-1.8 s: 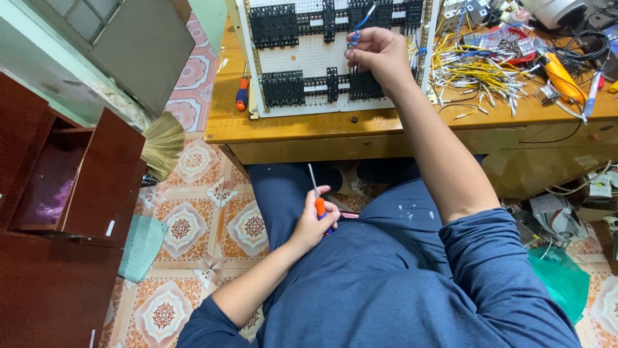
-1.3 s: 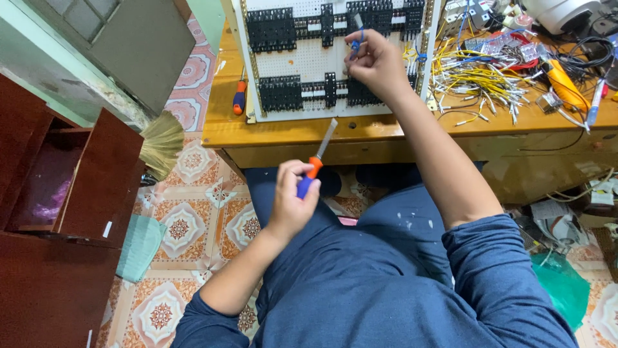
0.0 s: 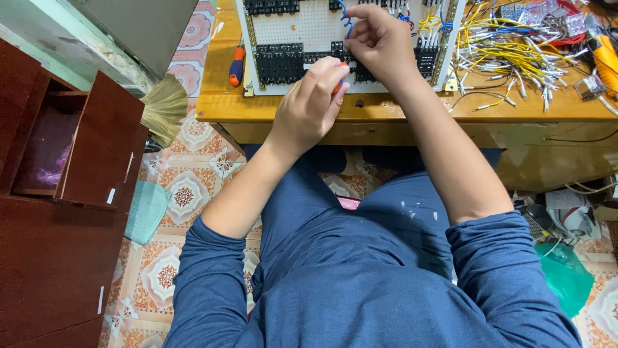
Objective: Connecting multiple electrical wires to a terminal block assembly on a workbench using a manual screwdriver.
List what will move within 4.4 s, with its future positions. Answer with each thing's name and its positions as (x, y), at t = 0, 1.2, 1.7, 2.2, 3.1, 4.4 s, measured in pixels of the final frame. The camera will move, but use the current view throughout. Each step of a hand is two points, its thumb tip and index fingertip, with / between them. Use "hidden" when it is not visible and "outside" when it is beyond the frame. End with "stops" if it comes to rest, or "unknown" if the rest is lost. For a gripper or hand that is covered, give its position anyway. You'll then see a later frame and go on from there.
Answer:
orange and blue screwdriver: (343, 70) (346, 72) (343, 71) (340, 74) (341, 72) (338, 85)
left hand: (346, 87)/(343, 69) (338, 93)/(353, 79) (336, 93)/(347, 80) (337, 96)/(346, 83) (343, 98)/(349, 74) (349, 102)/(329, 68)

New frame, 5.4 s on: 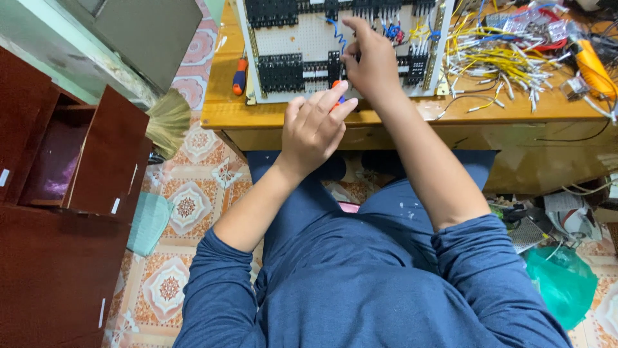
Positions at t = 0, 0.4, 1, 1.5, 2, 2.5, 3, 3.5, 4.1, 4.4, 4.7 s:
left hand: (339, 113)/(353, 100) (329, 104)/(350, 93) (334, 109)/(349, 89) (333, 99)/(347, 81) (330, 100)/(351, 84) (333, 97)/(354, 86) (333, 98)/(353, 80) (337, 91)/(347, 76) (328, 90)/(347, 78) (321, 94)/(345, 83) (331, 100)/(353, 94)
right hand: (345, 55)/(344, 23) (347, 57)/(345, 31) (348, 56)/(345, 33) (348, 56)/(343, 35) (347, 56)/(343, 36) (349, 55)/(342, 35) (348, 56)/(341, 37) (347, 55)/(340, 36) (346, 55)/(340, 34) (337, 49)/(338, 27) (327, 27)/(330, 21)

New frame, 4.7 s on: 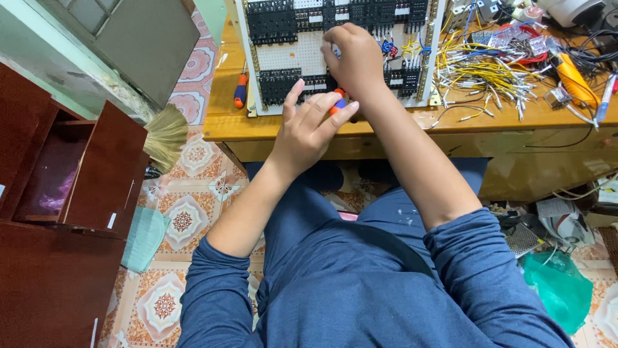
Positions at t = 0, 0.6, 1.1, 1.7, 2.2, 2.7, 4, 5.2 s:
orange and blue screwdriver: (339, 97) (336, 98) (312, 68) (323, 30) hidden hidden (337, 20) hidden
left hand: (333, 111)/(354, 105) (334, 113)/(351, 107) (316, 87)/(318, 72) (326, 45)/(335, 29) (339, 27)/(348, 3) (351, 24)/outside (345, 26)/outside unknown
right hand: (326, 44)/(328, 38) (337, 45)/(325, 40) (344, 44)/(343, 41) (344, 49)/(340, 47) (340, 35)/(343, 52) (348, 28)/(354, 55) (344, 39)/(347, 55) (341, 35)/(339, 53)

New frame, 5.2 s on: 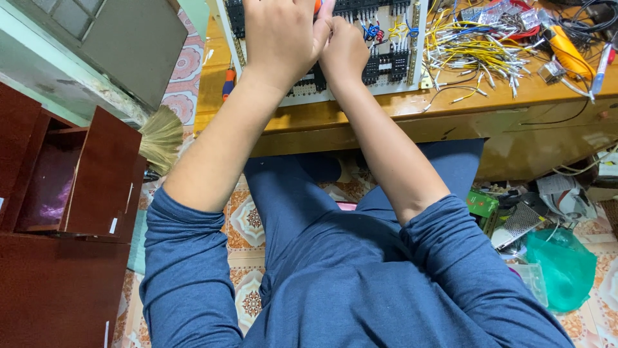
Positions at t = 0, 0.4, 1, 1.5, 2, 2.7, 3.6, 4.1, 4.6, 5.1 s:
right hand: (326, 23)/(326, 42) (330, 29)/(324, 41) (331, 30)/(325, 43) (322, 28)/(321, 32) (327, 30)/(327, 18) (322, 27)/(328, 35) (312, 28)/(324, 26) (317, 27)/(323, 26) (314, 30)/(323, 26) (318, 30)/(323, 31)

